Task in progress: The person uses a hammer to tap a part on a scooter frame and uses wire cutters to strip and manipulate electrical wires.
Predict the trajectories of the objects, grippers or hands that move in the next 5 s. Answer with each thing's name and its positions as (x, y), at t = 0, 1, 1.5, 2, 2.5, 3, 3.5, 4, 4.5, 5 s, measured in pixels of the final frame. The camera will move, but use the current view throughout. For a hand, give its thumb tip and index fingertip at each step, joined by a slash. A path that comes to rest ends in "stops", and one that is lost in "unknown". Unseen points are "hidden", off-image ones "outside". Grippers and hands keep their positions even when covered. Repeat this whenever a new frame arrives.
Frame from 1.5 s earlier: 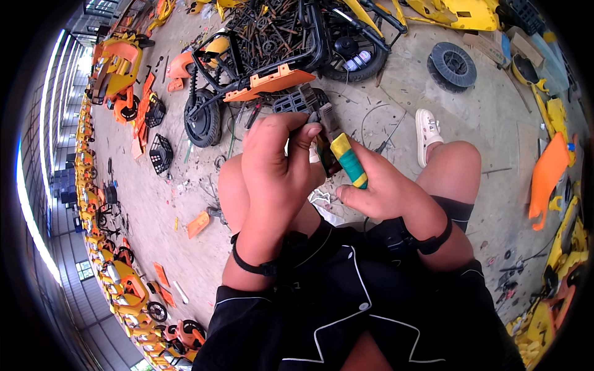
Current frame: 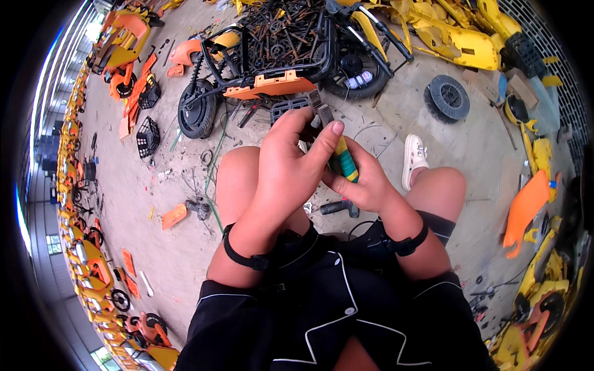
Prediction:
green and yellow wire cutters: (338, 145) (339, 132) (341, 141) (339, 149) (367, 130) (349, 147) stops
left hand: (338, 129)/(322, 123) (338, 129)/(313, 110) (331, 129)/(316, 128) (331, 136)/(318, 130) (319, 129)/(320, 127) (326, 132)/(323, 127) (336, 143)/(327, 132) (333, 140)/(323, 130) (329, 140)/(323, 130) (329, 137)/(317, 131)
right hand: (327, 177)/(324, 148) (318, 157)/(315, 145) (325, 159)/(327, 165) (324, 168)/(323, 170) (347, 158)/(334, 143) (340, 162)/(338, 121) (348, 162)/(347, 116) (349, 180)/(336, 128) (352, 188)/(339, 131) (357, 184)/(340, 130)

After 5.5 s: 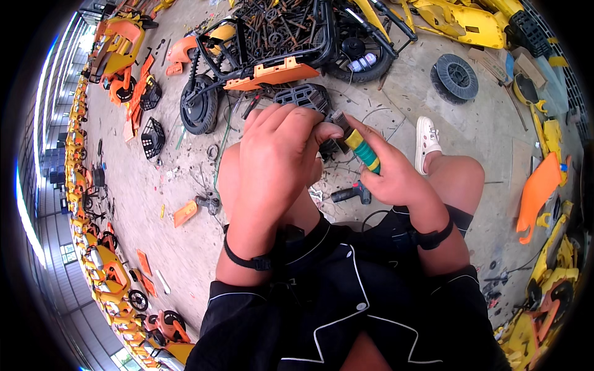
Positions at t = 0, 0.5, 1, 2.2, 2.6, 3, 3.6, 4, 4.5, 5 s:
green and yellow wire cutters: (353, 138) (352, 139) (354, 142) (351, 147) (346, 148) (349, 136) (337, 138) (339, 138) (340, 136) (350, 119)
short black cable piece with teal end: (329, 119) (328, 118) (329, 119) hidden hidden (325, 113) hidden hidden hidden (308, 113)
left hand: (324, 129)/(318, 125) (321, 127)/(317, 119) (322, 128)/(319, 122) (313, 130)/(309, 122) (318, 132)/(307, 122) (323, 124)/(316, 110) (321, 129)/(318, 116) (313, 127)/(312, 114) (316, 126)/(314, 113) (306, 114)/(323, 113)
right hand: (366, 171)/(345, 116) (361, 175)/(344, 118) (347, 170)/(342, 127) (333, 171)/(339, 143) (331, 170)/(334, 147) (332, 164)/(330, 137) (321, 166)/(313, 161) (323, 157)/(322, 157) (325, 156)/(326, 159) (334, 145)/(327, 132)

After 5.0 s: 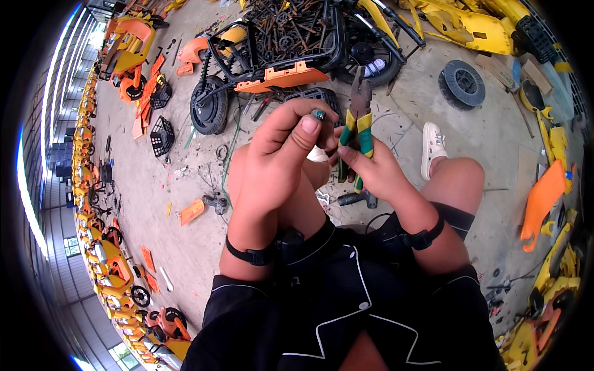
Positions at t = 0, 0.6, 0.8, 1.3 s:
green and yellow wire cutters: (357, 123) (358, 136) stops
right hand: (342, 148)/(335, 136) (346, 153)/(350, 109) (353, 149)/(358, 102) (365, 149)/(369, 96)

